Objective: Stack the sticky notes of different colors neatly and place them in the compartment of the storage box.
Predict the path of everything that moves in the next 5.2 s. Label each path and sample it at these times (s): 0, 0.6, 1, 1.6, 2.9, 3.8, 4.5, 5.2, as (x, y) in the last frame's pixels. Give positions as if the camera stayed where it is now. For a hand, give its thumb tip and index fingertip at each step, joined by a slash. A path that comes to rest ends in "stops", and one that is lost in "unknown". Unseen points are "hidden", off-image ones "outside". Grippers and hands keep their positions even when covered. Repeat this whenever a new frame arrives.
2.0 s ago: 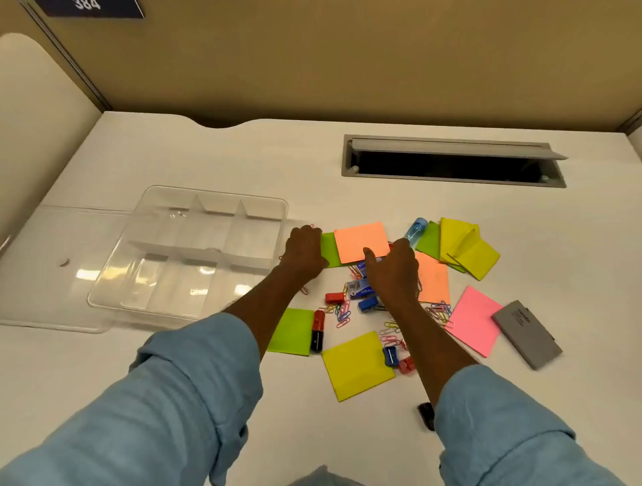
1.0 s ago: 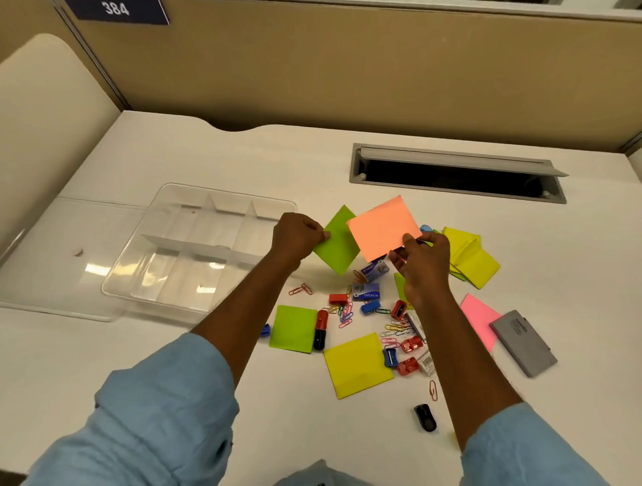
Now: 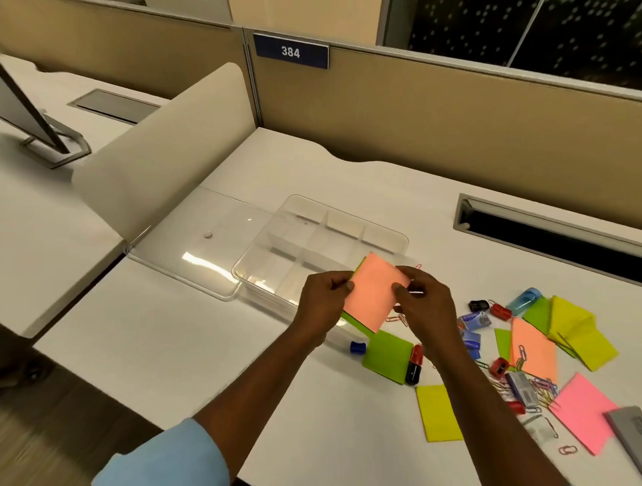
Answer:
green sticky note pad: (359, 306) (295, 239) (296, 240) (304, 245) hidden hidden hidden hidden
orange sticky note pad: (376, 292) (305, 218) (298, 218) (294, 227) (298, 236) stops
small yellow sticky note pad: (591, 344) (591, 344) (591, 344) (591, 344) (591, 344) (577, 336) (573, 339) (609, 340)
left hand: (349, 284)/(355, 274) (279, 211)/(284, 208) (279, 215)/(279, 207) (280, 216)/(276, 208) (444, 332)/(441, 317) (549, 352)/(505, 328) (537, 339)/(504, 328) (541, 346)/(535, 329)
right hand: (399, 285)/(398, 268) (319, 208)/(320, 202) (311, 204)/(310, 199) (309, 215)/(309, 214) (490, 324)/(492, 318) (589, 349)/(622, 347) (601, 355)/(617, 347) outside

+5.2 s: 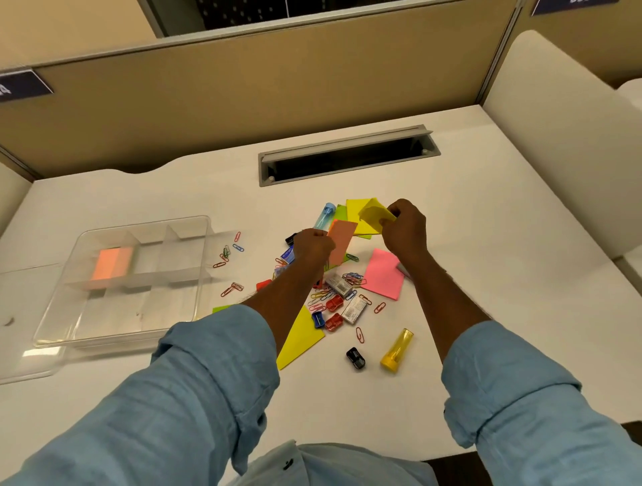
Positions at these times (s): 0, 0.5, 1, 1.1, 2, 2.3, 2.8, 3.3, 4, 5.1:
orange sticky note pad: (340, 241) (308, 207) (221, 212) (200, 225) (125, 259) (107, 267) (89, 254) (111, 264) (112, 278) hidden
small yellow sticky note pad: (376, 214) (377, 187) (250, 198) (218, 206) (119, 253) (98, 254) (73, 238) (100, 256) (104, 264) (107, 263)
left hand: (332, 245)/(327, 236) (296, 213)/(290, 209) (216, 229)/(213, 219) (195, 240)/(192, 226) (77, 241)/(83, 237) (70, 239)/(75, 231) (48, 246)/(50, 247) (71, 255)/(71, 253) (73, 252)/(81, 247) (281, 249)/(276, 239)
right hand: (390, 220)/(389, 216) (377, 198)/(389, 176) (263, 195)/(276, 185) (232, 199)/(242, 193) (121, 232)/(120, 225) (85, 230)/(87, 222) (80, 226)/(87, 220) (105, 241)/(107, 237) (109, 244)/(105, 244) (310, 244)/(314, 237)

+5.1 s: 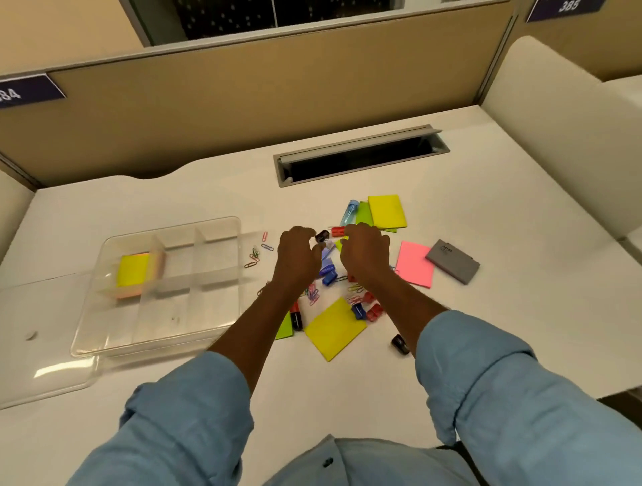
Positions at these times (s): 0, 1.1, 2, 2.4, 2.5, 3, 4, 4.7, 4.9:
yellow sticky note pad: (387, 211) (383, 211) (413, 194) (439, 193) (438, 194) (423, 174) (278, 197) (169, 239) (154, 246)
pink sticky note pad: (415, 264) (415, 264) (417, 264) (418, 264) (415, 262) (385, 220) (170, 240) (120, 254) (111, 260)
left hand: (322, 243)/(314, 234) (368, 215)/(356, 216) (420, 253)/(393, 244) (428, 266)/(394, 243) (423, 261)/(393, 243) (373, 208)/(366, 207) (166, 241)/(160, 229) (113, 243)/(124, 240) (104, 248)/(121, 243)
right hand: (347, 238)/(349, 232) (382, 212)/(408, 206) (426, 185)/(428, 192) (451, 185)/(456, 192) (451, 186)/(456, 192) (439, 165)/(443, 168) (272, 182)/(275, 170) (138, 216)/(136, 212) (122, 224)/(126, 220)

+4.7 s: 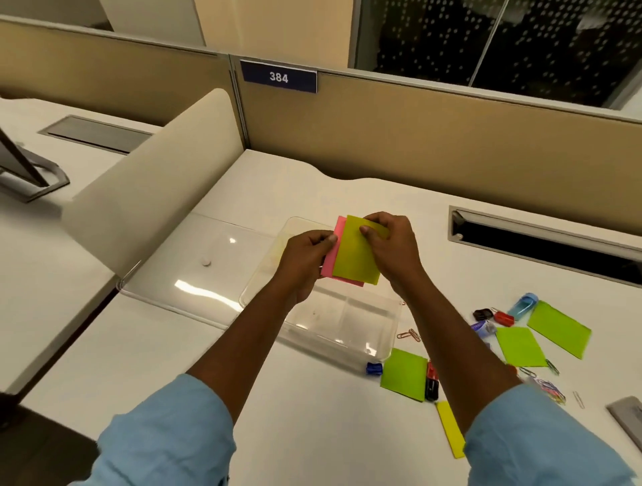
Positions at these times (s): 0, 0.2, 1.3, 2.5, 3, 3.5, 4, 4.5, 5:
yellow sticky note pad: (360, 250) (340, 247) (301, 243) (294, 255) stops
pink sticky note pad: (337, 251) (322, 249) (307, 247) hidden hidden hidden hidden hidden hidden
rectangular green sticky note pad: (560, 329) (560, 329) (560, 329) (560, 329) (560, 329) (560, 329) (560, 329) (542, 321) (549, 333)
left hand: (334, 238)/(341, 239) (320, 236)/(331, 237) (279, 226)/(285, 227) (283, 241)/(284, 233) (317, 237)/(320, 238) (451, 295)/(446, 287) (522, 342)/(515, 320) (527, 364)/(518, 330) (524, 372)/(507, 328)
right hand: (365, 225)/(362, 220) (344, 224)/(345, 220) (317, 227)/(315, 220) (302, 243)/(301, 245) (345, 248)/(343, 247) (469, 294)/(471, 293) (555, 335)/(571, 329) (559, 335)/(581, 319) (566, 345)/(595, 337)

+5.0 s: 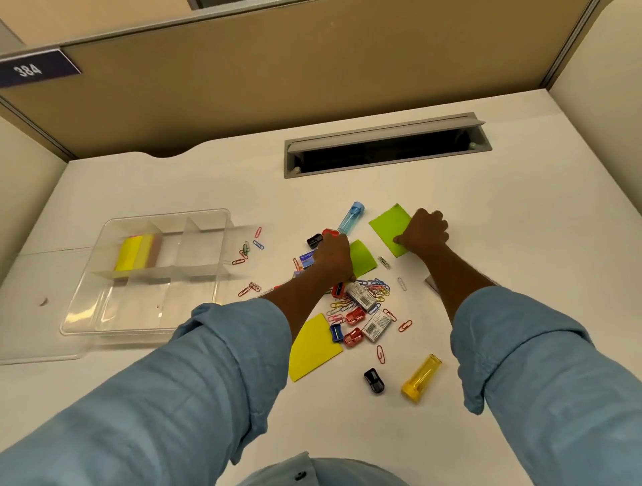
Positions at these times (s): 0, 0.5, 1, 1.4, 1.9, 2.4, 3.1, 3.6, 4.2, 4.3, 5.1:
green sticky note pad: (360, 259) (352, 252) (314, 224) (288, 209) (251, 204) (220, 236) (148, 220) (156, 226) (104, 224) (101, 226) (130, 249)
rectangular green sticky note pad: (393, 229) (390, 238) (398, 237) (346, 179) (267, 197) (229, 211) (198, 213) (161, 235) (106, 233) (103, 235) (130, 255)
left hand: (356, 279)/(340, 244) (345, 248)/(336, 235) (301, 209)/(299, 213) (268, 206)/(269, 207) (231, 210)/(243, 208) (190, 221)/(204, 215) (111, 211)/(115, 200) (121, 220)/(119, 216) (70, 227)/(68, 224) (71, 230)/(63, 229) (99, 243)/(97, 239)
right hand: (395, 237)/(420, 219) (381, 244)/(418, 229) (391, 243)/(425, 228) (353, 183)/(350, 185) (263, 203)/(278, 194) (225, 215)/(239, 195) (197, 215)/(199, 203) (151, 233)/(163, 223) (101, 226)/(121, 209) (102, 228)/(110, 196) (127, 242)/(128, 228)

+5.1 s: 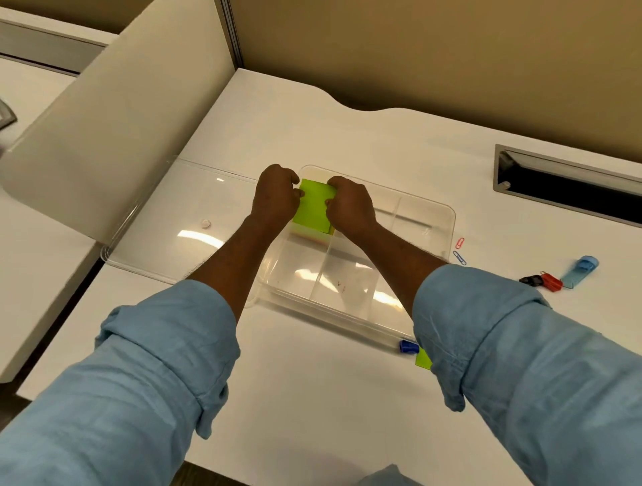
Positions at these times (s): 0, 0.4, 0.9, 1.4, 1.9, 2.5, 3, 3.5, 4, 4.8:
green sticky note pad: (423, 359) (423, 359) (423, 359) (423, 359) (449, 354) (450, 349) (460, 343) (491, 318) (495, 274) (553, 265)
large yellow sticky note pad: (496, 394) (496, 394) (496, 394) (496, 394) (487, 393) (488, 389) (501, 409) (498, 403) (591, 331) (570, 303)
left hand: (301, 190)/(294, 182) (316, 182)/(307, 179) (392, 227)/(387, 219) (503, 322)/(500, 304) (463, 388)/(459, 326) (455, 379)/(457, 319) (488, 346)/(481, 324) (507, 311)/(509, 283) (491, 285)/(483, 265) (551, 288)/(564, 275)
right hand: (333, 201)/(330, 184) (337, 203)/(336, 194) (409, 229)/(412, 210) (552, 316)/(556, 302) (498, 412)/(525, 348) (498, 409)/(506, 362) (504, 404)/(504, 358) (505, 431)/(496, 378) (636, 327)/outside (626, 306)/outside

